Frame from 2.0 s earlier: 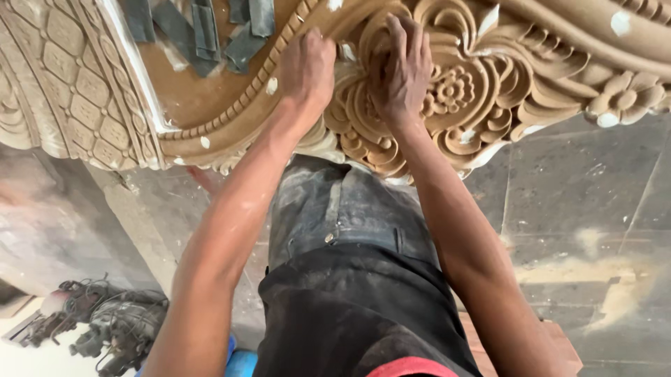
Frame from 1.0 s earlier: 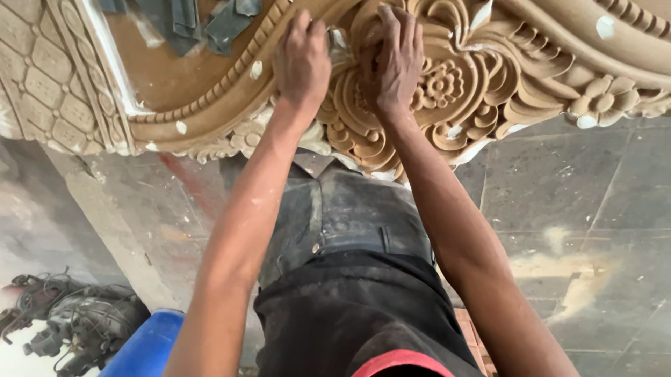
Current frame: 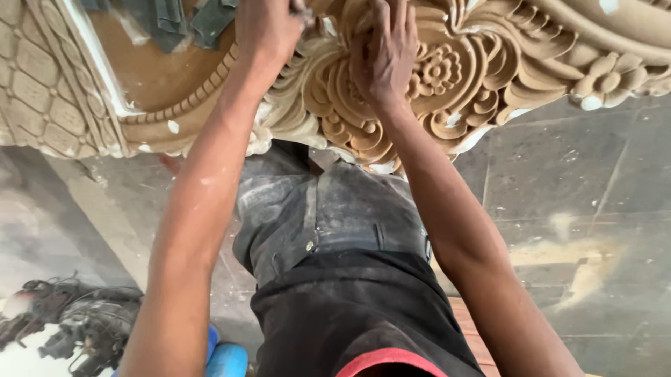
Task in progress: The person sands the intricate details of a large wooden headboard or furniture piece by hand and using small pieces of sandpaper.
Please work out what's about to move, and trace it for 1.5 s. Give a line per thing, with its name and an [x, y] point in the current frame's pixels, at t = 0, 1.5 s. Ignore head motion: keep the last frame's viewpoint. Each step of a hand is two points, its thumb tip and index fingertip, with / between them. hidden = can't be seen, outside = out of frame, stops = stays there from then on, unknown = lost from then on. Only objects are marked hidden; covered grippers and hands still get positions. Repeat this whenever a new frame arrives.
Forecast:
small folded gray sandpaper piece: [303, 13] [357, 66]
left hand: [308, 20]/[297, 21] [340, 42]/[336, 30]
right hand: [365, 35]/outside [375, 55]/[365, 34]

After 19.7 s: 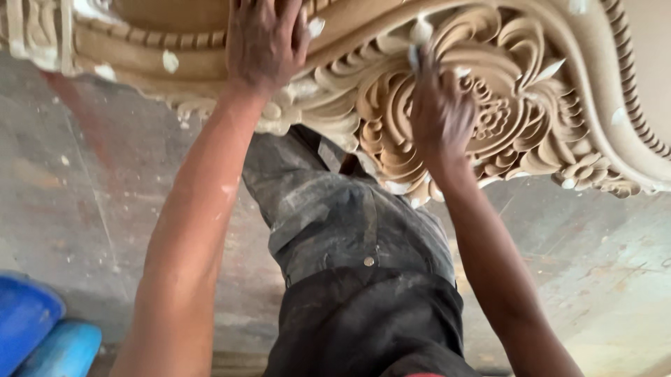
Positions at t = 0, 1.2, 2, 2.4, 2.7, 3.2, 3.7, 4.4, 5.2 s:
small folded gray sandpaper piece: [417, 59] [397, 127] [357, 89] [336, 100] [337, 102] [338, 104] [353, 115] [340, 104] [324, 90]
left hand: [295, 15]/outside [306, 21]/outside [362, 103]/[371, 89] [321, 113]/[340, 111] [311, 109]/[330, 112] [331, 107]/[345, 103] [335, 109]/[353, 110] [327, 98]/[332, 96] [312, 93]/[322, 93]
right hand: [424, 73]/[428, 44] [401, 139]/[391, 122] [458, 115]/[481, 96] [443, 111]/[466, 89] [443, 111]/[468, 91] [437, 114]/[459, 86] [438, 114]/[459, 91] [437, 111]/[461, 86] [432, 112]/[456, 89]

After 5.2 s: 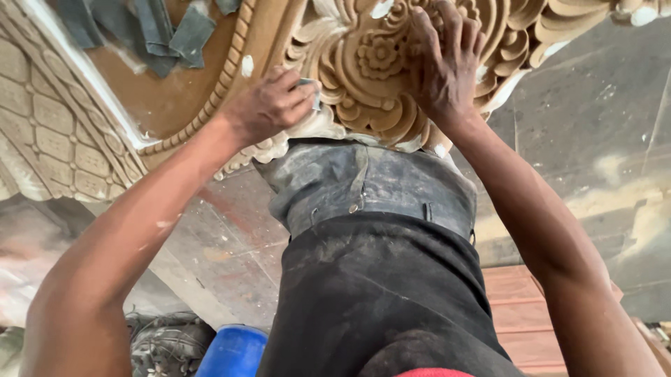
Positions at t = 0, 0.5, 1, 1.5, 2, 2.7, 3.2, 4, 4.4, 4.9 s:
small folded gray sandpaper piece: [310, 91] [308, 83] [307, 74] [305, 66] [342, 102] [328, 89] [346, 90] [324, 77] [303, 36] hidden
left hand: [301, 99]/[310, 95] [310, 106]/[315, 98] [308, 105]/[319, 105] [297, 83]/[306, 83] [321, 112]/[338, 101] [314, 108]/[330, 92] [330, 99]/[344, 87] [323, 98]/[331, 88] [300, 50]/[304, 49] [295, 44]/[300, 41]
right hand: [421, 52]/[424, 14] [427, 55]/[423, 13] [420, 48]/[422, 8] [414, 53]/[421, 5] [433, 47]/[433, 6] [438, 44]/outside [436, 41]/outside [441, 39]/outside [420, 39]/outside [416, 36]/outside

